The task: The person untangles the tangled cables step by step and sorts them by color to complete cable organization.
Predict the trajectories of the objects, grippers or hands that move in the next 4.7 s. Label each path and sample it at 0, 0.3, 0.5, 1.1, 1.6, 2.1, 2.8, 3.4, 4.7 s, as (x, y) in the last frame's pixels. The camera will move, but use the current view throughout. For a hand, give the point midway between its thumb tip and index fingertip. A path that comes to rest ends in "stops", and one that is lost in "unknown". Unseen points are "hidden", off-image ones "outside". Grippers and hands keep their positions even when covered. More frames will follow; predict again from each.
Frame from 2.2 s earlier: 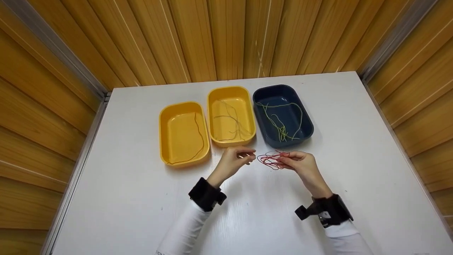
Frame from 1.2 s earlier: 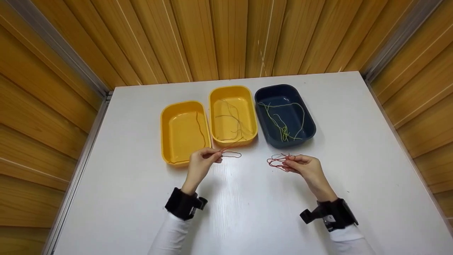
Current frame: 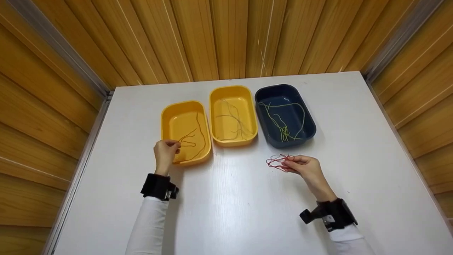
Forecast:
tangled bundle of red and gray cables: (280, 162) (277, 160) (275, 160) (268, 158) (262, 159) (263, 159) (272, 152) (274, 158) (281, 161)
thin red cable: (187, 141) (194, 148) stops
thin red cable: hidden hidden hidden hidden hidden (255, 164) (253, 166) (235, 157) (181, 135)
left hand: (183, 144) (184, 142) (186, 139) (235, 151) (253, 163) (252, 166) (236, 166) (207, 156) (157, 143)
right hand: (291, 164) (289, 162) (287, 161) (280, 159) (275, 159) (272, 160) (283, 157) (287, 160) (292, 162)

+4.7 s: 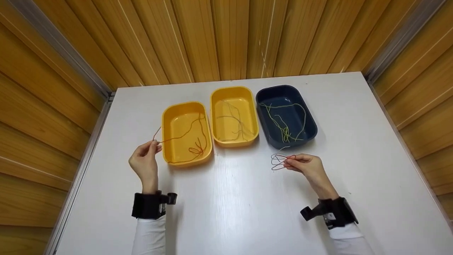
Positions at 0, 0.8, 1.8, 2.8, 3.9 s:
tangled bundle of red and gray cables: (282, 161) (281, 163) (279, 162) (266, 158) (267, 154)
thin red cable: (182, 136) (183, 133) (195, 138) stops
left hand: (158, 144) (166, 148) (182, 144) (258, 170) (253, 172)
right hand: (293, 163) (293, 164) (291, 163) (279, 161) (280, 161)

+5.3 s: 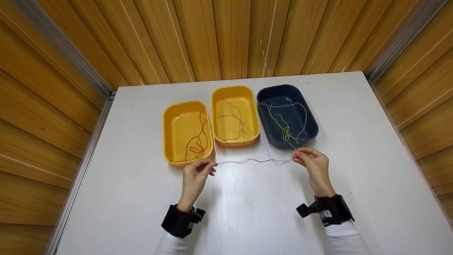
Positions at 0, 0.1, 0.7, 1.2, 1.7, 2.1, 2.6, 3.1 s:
thin red cable: (242, 161) (217, 152) (211, 142) (192, 135) (188, 139) (189, 141) (196, 152) (196, 152)
thin gray cable: (290, 155) (294, 155) (288, 158) (286, 160) (285, 161) (284, 162) (283, 163) hidden
left hand: (218, 166) (209, 163) (197, 154) (179, 152) (178, 153) (184, 151) (186, 151) unknown

